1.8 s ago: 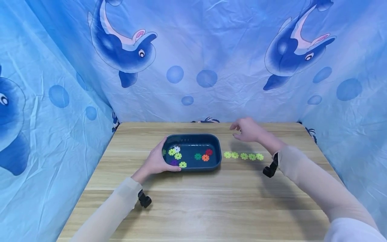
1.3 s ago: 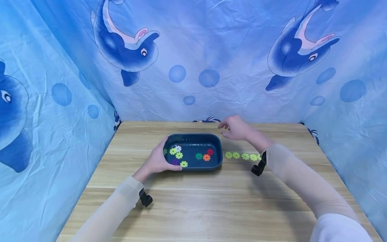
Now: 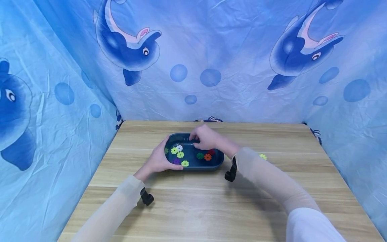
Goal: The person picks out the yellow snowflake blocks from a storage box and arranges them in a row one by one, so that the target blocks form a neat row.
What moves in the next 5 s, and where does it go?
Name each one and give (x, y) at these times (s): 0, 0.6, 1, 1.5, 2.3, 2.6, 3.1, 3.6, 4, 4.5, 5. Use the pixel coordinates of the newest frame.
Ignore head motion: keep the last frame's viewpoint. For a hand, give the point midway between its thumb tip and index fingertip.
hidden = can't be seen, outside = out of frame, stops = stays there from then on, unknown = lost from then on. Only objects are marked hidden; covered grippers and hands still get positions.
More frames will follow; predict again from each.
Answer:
yellow snowflake block: (185, 163) (185, 163) (185, 163) (184, 162) (188, 156) (196, 147) (225, 135) (255, 139) (268, 149) (268, 155) (269, 155)
right hand: (188, 143) (181, 150) (177, 160) (176, 164) (181, 159) (189, 150) (217, 138) (250, 141) (263, 151) (265, 157) (266, 157)

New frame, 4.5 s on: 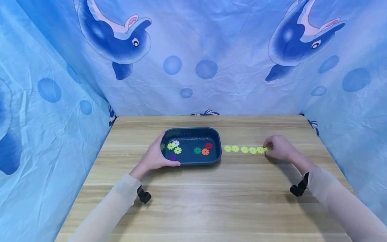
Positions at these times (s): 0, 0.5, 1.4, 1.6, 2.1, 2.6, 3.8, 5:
right hand: (263, 151) (264, 151) (253, 132) (246, 129) (228, 124) (211, 125) (181, 136) (171, 155)

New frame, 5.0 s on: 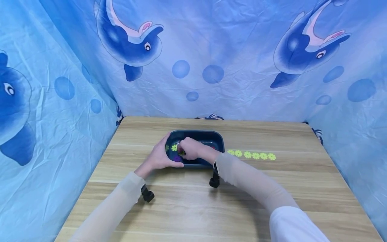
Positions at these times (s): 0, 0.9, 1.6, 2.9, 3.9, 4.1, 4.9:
yellow snowflake block: (182, 153) (184, 156) (201, 138) (247, 125) (277, 137) (279, 140) (282, 152)
right hand: (175, 156) (179, 159) (195, 140) (243, 127) (272, 139) (275, 142) (278, 155)

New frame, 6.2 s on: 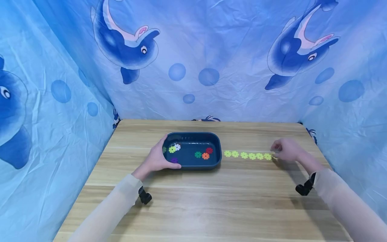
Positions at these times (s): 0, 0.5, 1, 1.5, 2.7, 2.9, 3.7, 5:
right hand: (270, 153) (259, 139) (241, 132) (221, 129) (186, 133) (181, 135) (169, 145) (165, 155)

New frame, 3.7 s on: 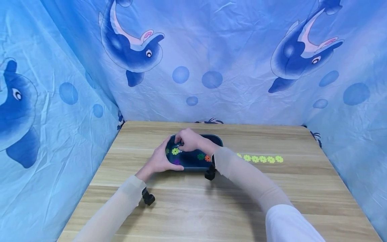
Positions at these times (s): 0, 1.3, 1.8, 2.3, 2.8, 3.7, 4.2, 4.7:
yellow snowflake block: (175, 151) (175, 153) (185, 141) (198, 134) (213, 128) (241, 128) (261, 131) (276, 139)
right hand: (173, 146) (169, 156) (179, 144) (192, 135) (207, 131) (235, 130) (256, 133) (271, 140)

